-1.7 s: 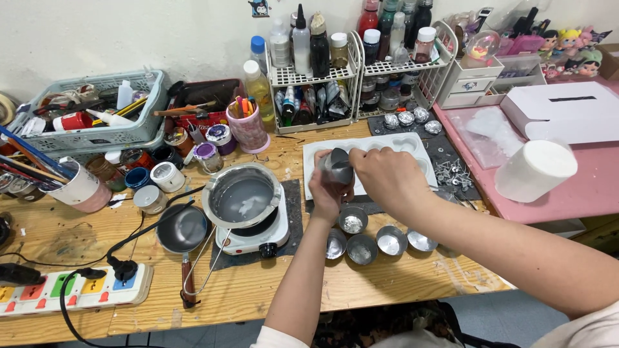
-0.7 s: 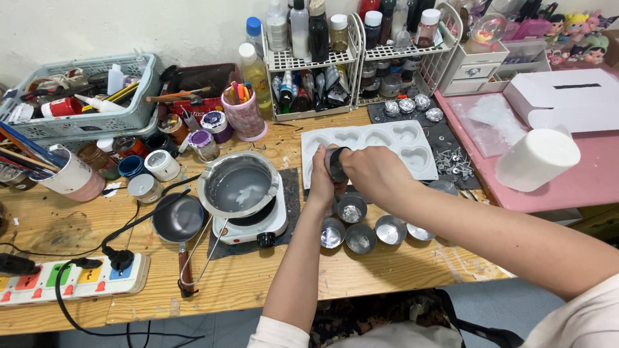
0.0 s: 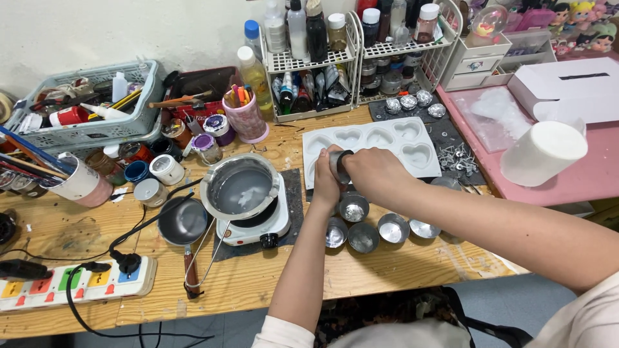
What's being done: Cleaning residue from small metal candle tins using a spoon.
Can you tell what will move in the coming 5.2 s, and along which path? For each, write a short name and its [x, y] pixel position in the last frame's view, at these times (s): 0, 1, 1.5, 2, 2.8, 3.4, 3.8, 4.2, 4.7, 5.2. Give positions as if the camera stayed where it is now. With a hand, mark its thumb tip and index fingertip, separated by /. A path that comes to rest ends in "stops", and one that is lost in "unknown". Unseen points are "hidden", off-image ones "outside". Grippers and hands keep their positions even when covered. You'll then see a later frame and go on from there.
small metal candle tin: [339, 166] [340, 163] [332, 149] [324, 154] [335, 161] [335, 167] [339, 171] [336, 169] [333, 167] [347, 172]
metal spoon: [344, 162] [360, 176] [268, 163] [341, 114] [350, 155] [342, 163] [343, 168] [342, 166] [336, 163] [354, 167]
left hand: [322, 149]/[346, 162] [319, 150]/[343, 155] [321, 148]/[342, 140] [303, 147]/[340, 140] [312, 147]/[338, 148] [319, 151]/[336, 160] [325, 152]/[338, 163] [322, 156]/[338, 163] [318, 153]/[335, 163] [333, 158]/[348, 163]
right hand: [361, 175]/[359, 174] [348, 168]/[371, 191] [254, 173]/[283, 172] [320, 126]/[339, 129] [371, 161]/[366, 152] [366, 165]/[366, 162] [362, 171]/[362, 168] [362, 173]/[359, 172] [355, 175]/[354, 175] [352, 173]/[365, 184]

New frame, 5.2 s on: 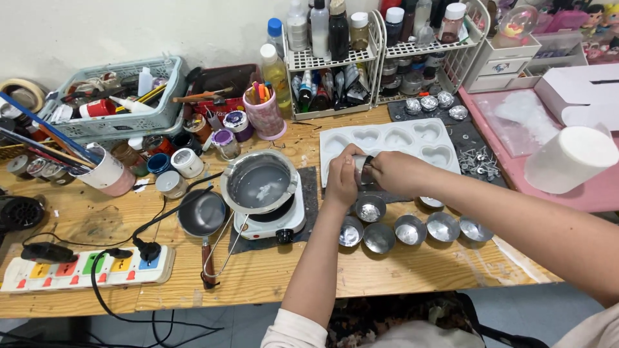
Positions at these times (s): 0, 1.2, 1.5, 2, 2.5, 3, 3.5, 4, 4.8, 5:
small metal candle tin: [362, 169] [358, 145] [343, 160] [350, 163] [353, 165] [356, 164] [356, 158] [353, 168] stops
metal spoon: [368, 165] [290, 152] [355, 118] [358, 152] [368, 157] [378, 161] [365, 153] [359, 161] stops
left hand: [349, 155]/[363, 160] [330, 147]/[347, 150] [324, 147]/[348, 148] [328, 155]/[350, 148] [329, 154]/[356, 151] [335, 148]/[358, 151] [335, 149]/[357, 150] [340, 149]/[358, 152] [337, 153]/[356, 158] [339, 156]/[356, 158]
right hand: [366, 171]/[379, 182] [279, 165]/[308, 158] [354, 121]/[367, 119] [384, 159]/[383, 155] [385, 162]/[391, 161] [388, 165]/[397, 163] [393, 165]/[391, 150] [380, 163]/[381, 160] [376, 171]/[375, 168] [376, 171]/[375, 169]

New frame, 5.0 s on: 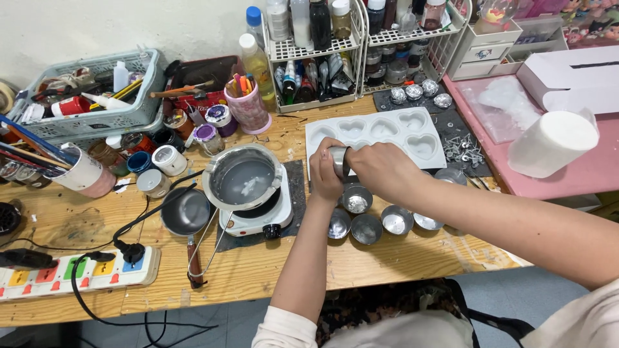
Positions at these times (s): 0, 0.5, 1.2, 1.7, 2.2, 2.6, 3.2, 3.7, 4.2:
small metal candle tin: [339, 161] [341, 165] [328, 156] [337, 137] [347, 140] [351, 142] [341, 152] [351, 148] [356, 149]
metal spoon: [347, 159] [346, 159] [345, 160] [264, 156] [267, 154] [268, 150] [382, 149] [402, 145] [407, 133]
left hand: [326, 150]/[344, 152] [331, 161]/[345, 151] [300, 150]/[326, 143] [301, 154]/[319, 136] [329, 150]/[341, 145] [331, 151]/[344, 147] [317, 137]/[340, 135] [329, 135]/[350, 133] [337, 135]/[358, 132]
right hand: [365, 165]/[364, 163] [362, 169]/[364, 173] [335, 148]/[352, 173] [257, 173]/[281, 156] [248, 176]/[284, 151] [258, 170]/[282, 137] [360, 167]/[362, 135] [392, 155]/[394, 136] [405, 135]/[402, 136]

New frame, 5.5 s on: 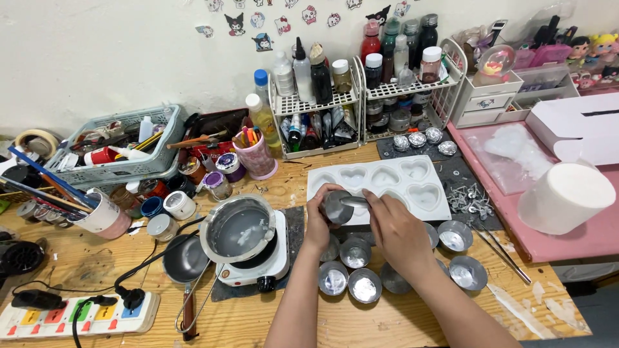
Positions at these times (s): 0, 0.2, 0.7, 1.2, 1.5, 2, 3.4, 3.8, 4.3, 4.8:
small metal candle tin: [337, 207] [343, 209] [341, 214] [343, 210] [344, 212] [337, 208] [323, 208] [315, 204] [319, 205] [326, 206]
metal spoon: [359, 201] [364, 200] [354, 208] [352, 206] [353, 206] [365, 198] [326, 205] [314, 203] [318, 201] [328, 199]
left hand: [317, 192]/[340, 194] [328, 190]/[339, 198] [329, 192]/[340, 204] [331, 193]/[338, 204] [331, 194]/[341, 206] [321, 188]/[338, 201] [295, 197]/[328, 196] [289, 197]/[318, 193] [297, 191]/[328, 196] [309, 189]/[334, 197]
right hand: [372, 213]/[368, 191] [376, 213]/[373, 195] [374, 223]/[362, 202] [373, 221]/[357, 199] [370, 225]/[358, 203] [380, 209]/[372, 193] [354, 218]/[344, 197] [343, 211]/[338, 201] [343, 208]/[340, 199] [344, 207]/[347, 209]

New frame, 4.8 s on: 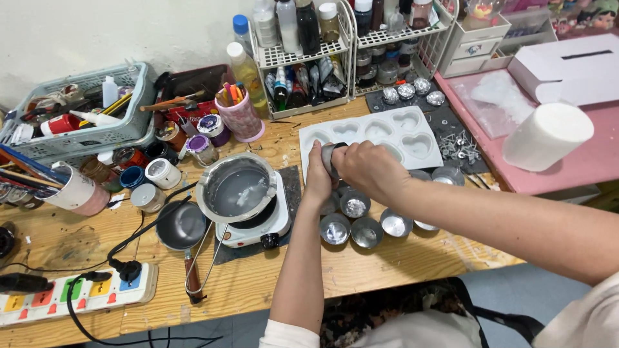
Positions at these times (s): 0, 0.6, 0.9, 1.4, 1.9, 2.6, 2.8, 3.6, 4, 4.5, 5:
small metal candle tin: [332, 159] [334, 164] [336, 164] [337, 165] [339, 165] [338, 143] [341, 142] [329, 164] [325, 162] [332, 167] [339, 168]
metal spoon: [339, 150] [341, 154] [343, 155] [345, 164] [352, 174] [266, 165] [267, 159] [334, 158] [326, 158] [332, 161] [342, 162]
left hand: [314, 143]/[339, 151] [317, 147]/[340, 150] [318, 146]/[347, 158] [319, 152]/[344, 154] [319, 156]/[342, 152] [314, 154]/[322, 142] [313, 150]/[327, 142] [309, 153]/[328, 146] [305, 151]/[323, 147] [316, 149]/[337, 156] [323, 153]/[342, 157]
right hand: [355, 158]/[359, 159] [356, 168]/[355, 163] [357, 167]/[356, 164] [358, 170]/[360, 174] [342, 162]/[358, 185] [247, 182]/[279, 169] [253, 179]/[283, 160] [358, 163]/[359, 161] [349, 161]/[350, 160] [350, 172]/[350, 170] [352, 171]/[353, 173]

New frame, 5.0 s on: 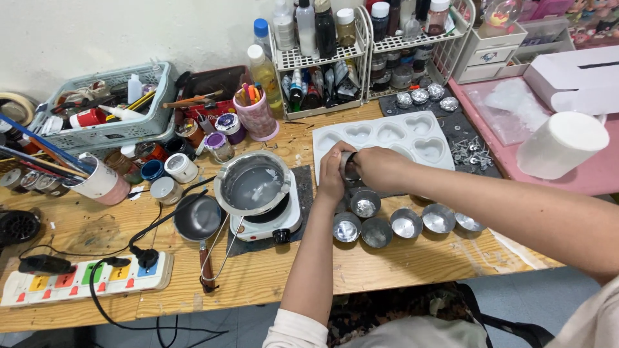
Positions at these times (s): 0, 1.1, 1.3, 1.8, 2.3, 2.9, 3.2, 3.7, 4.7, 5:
small metal candle tin: [350, 166] [340, 163] [329, 159] [340, 168] [339, 164] [346, 163] [346, 166] [356, 169] [340, 161] [346, 168]
metal spoon: [353, 160] [361, 173] [341, 168] [293, 145] [361, 157] [347, 156] [349, 159] [362, 162] [370, 176] [292, 152]
left hand: [336, 151]/[353, 156] [320, 147]/[340, 151] [321, 148]/[336, 151] [317, 154]/[335, 154] [317, 150]/[343, 148] [330, 150]/[351, 150] [332, 149]/[354, 156] [343, 151]/[361, 162] [318, 148]/[341, 150] [321, 148]/[338, 146]
right hand: [363, 170]/[364, 172] [343, 161]/[364, 183] [318, 159]/[342, 180] [282, 154]/[310, 144] [367, 161]/[382, 153] [367, 163]/[369, 160] [372, 168]/[372, 162] [378, 176]/[374, 173] [340, 161]/[349, 181] [277, 161]/[311, 168]

